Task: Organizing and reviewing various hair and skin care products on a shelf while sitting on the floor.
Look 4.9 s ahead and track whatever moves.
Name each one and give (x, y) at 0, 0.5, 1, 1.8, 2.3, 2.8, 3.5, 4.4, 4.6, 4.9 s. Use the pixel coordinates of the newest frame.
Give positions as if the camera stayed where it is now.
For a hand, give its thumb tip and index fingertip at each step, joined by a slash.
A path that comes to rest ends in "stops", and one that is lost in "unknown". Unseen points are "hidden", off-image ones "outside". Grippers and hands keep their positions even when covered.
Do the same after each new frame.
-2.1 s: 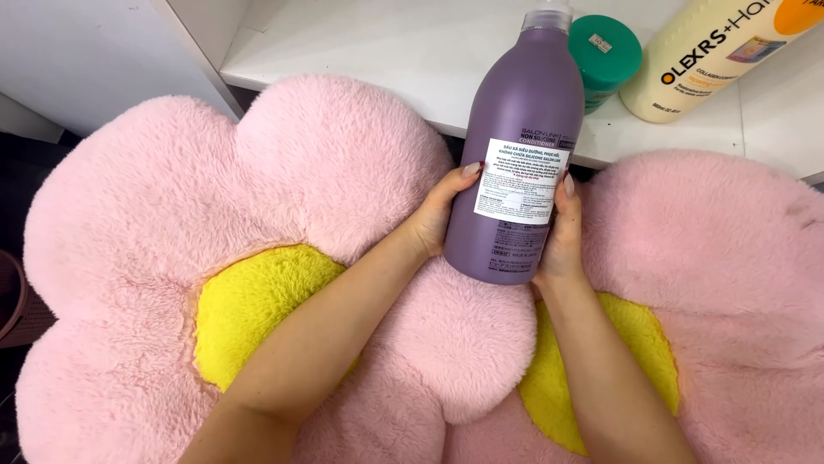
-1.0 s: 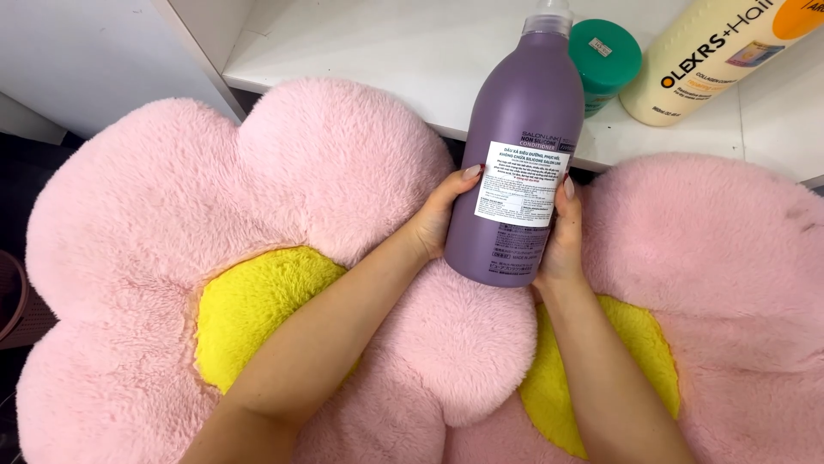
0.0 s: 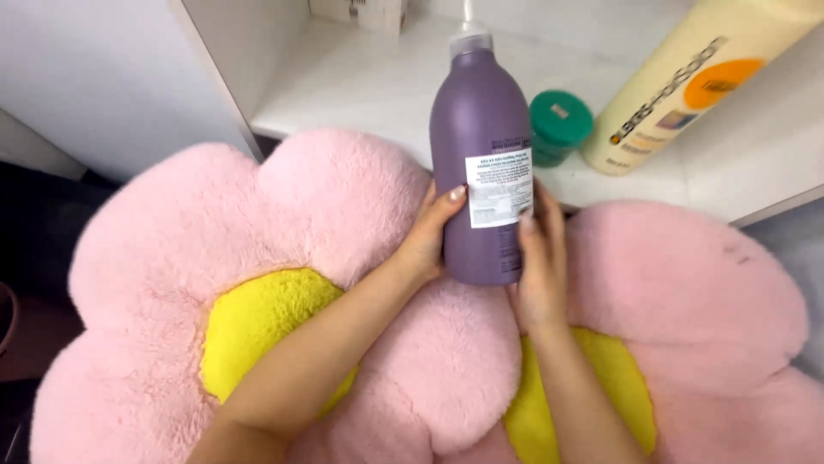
cream argan oil pump bottle: (682, 88) (682, 88) (682, 88) (682, 88) (682, 88) (682, 88) (645, 128) (491, 242) stops
left hand: (458, 186)/(472, 169) (723, 412)/outside unknown
right hand: (539, 214)/(539, 178) (731, 321)/(733, 113) unknown

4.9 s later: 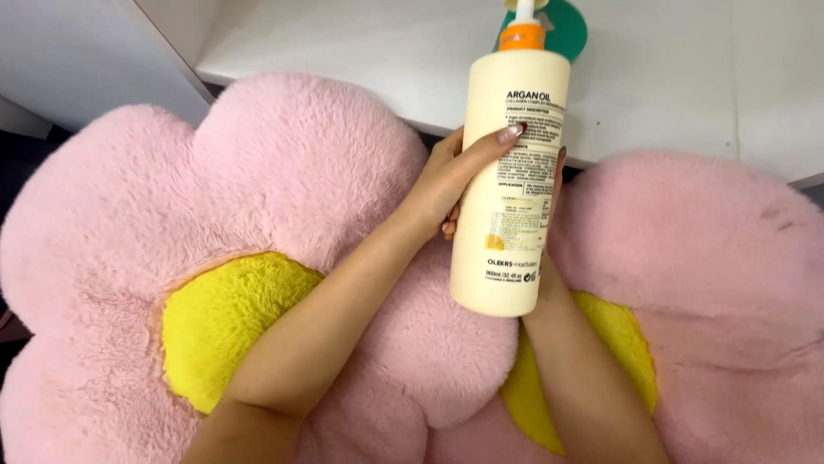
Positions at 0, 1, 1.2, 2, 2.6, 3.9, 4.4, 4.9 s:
left hand: (510, 130)/(511, 140) (499, 147)/(506, 150) (498, 146)/(504, 149) (497, 143)/(505, 149) (496, 143)/(505, 148) (503, 140)/(506, 151) (496, 142)/(504, 151) (496, 142)/(506, 148)
right hand: (572, 171)/(467, 198) (566, 168)/(460, 191) (563, 170)/(458, 188) (553, 178)/(459, 201) (555, 175)/(458, 196) (566, 172)/(463, 193) (563, 173)/(458, 190) (568, 186)/(465, 201)

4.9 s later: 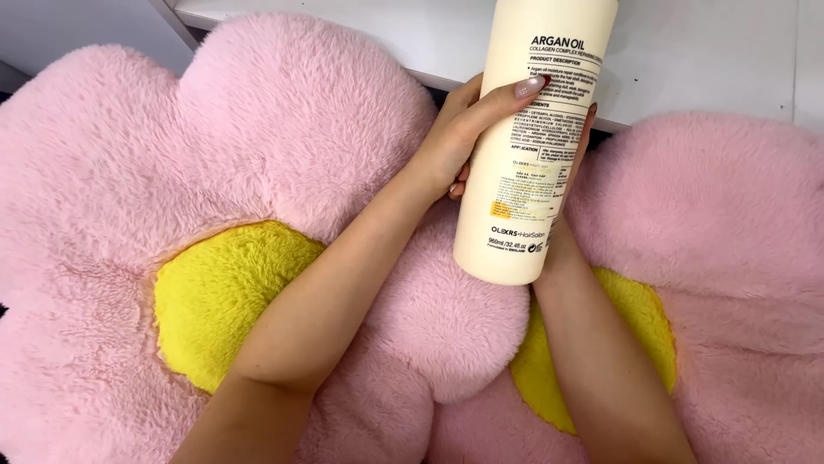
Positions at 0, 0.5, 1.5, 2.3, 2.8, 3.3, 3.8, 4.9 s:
right hand: (603, 141)/(483, 156) (588, 212)/(502, 219) (601, 114)/(482, 115) (597, 112)/(488, 96) (596, 115)/(489, 99) (597, 117)/(487, 106) (598, 113)/(485, 110) (598, 114)/(486, 100)

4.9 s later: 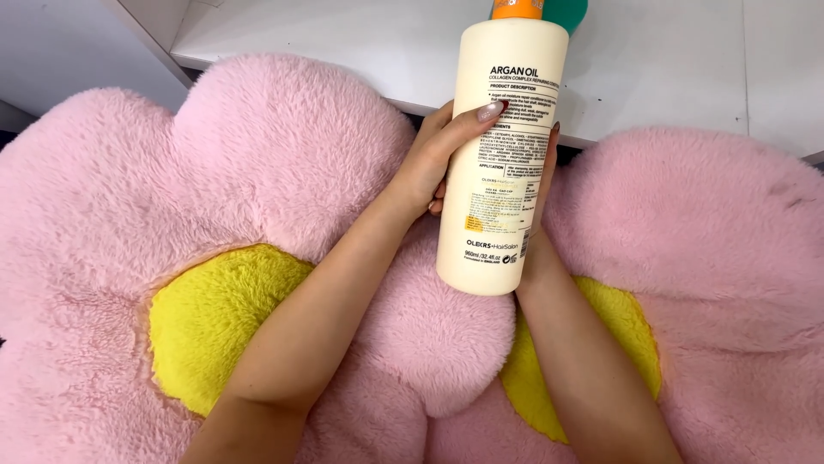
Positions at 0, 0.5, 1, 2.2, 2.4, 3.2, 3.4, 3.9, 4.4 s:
cream argan oil pump bottle: (502, 155) (502, 155) (501, 156) (553, 96) (542, 91) hidden hidden hidden hidden
left hand: (493, 105)/(502, 117) (492, 105)/(503, 117) (492, 103)/(503, 117) (543, 208)/(523, 88) (515, 207)/(544, 127) unknown
right hand: (566, 130)/(463, 123) (565, 129)/(461, 122) (565, 127)/(461, 129) (556, 166)/(626, 69) (552, 178)/(671, 49) unknown

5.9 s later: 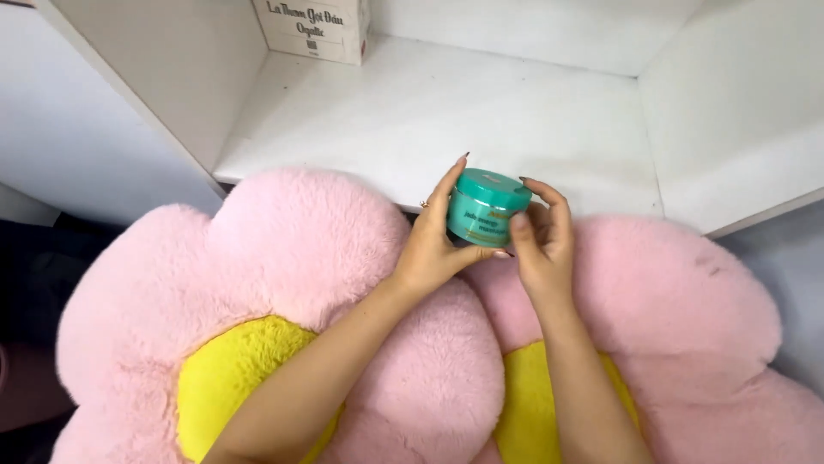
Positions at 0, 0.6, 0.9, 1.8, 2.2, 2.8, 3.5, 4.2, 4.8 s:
green cream jar: (487, 208) (490, 198) (498, 193) (506, 207) (491, 207) (493, 210) (495, 219) stops
left hand: (502, 257)/(459, 157) (509, 241)/(449, 151) (500, 237)/(464, 153) (488, 239)/(483, 169) (493, 242)/(473, 173) (486, 236)/(481, 174) (485, 236)/(489, 184) (490, 239)/(494, 184) (492, 243)/(489, 186)
right hand: (513, 218)/(529, 184) (539, 207)/(513, 183) (537, 212)/(532, 172) (504, 233)/(555, 180) (527, 232)/(529, 184) (482, 246)/(536, 190) (502, 236)/(529, 186) (502, 235)/(533, 188) (512, 235)/(535, 188)

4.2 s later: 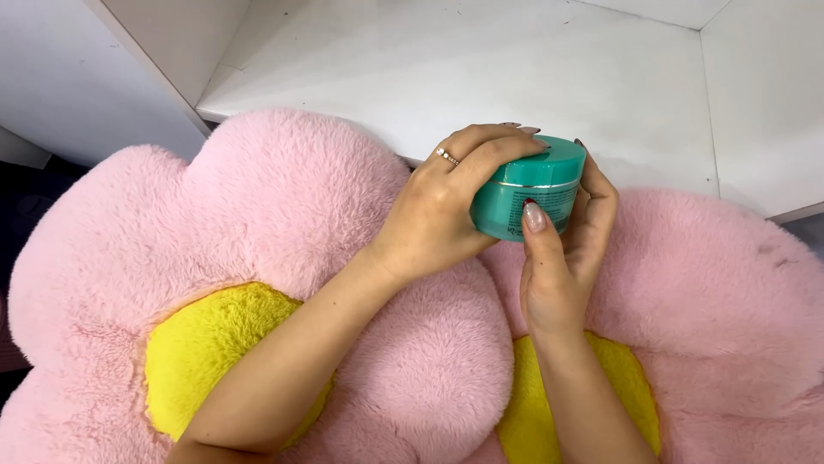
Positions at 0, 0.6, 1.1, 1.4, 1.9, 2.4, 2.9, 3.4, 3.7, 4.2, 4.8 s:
right hand: (534, 209)/(577, 157) (547, 209)/(579, 156) (567, 206)/(581, 155) (577, 206)/(583, 155) (562, 207)/(580, 156) (538, 213)/(577, 158) (545, 212)/(578, 155) (566, 210)/(579, 154) (575, 209)/(580, 154) (581, 206)/(580, 155) (537, 215)/(577, 156)

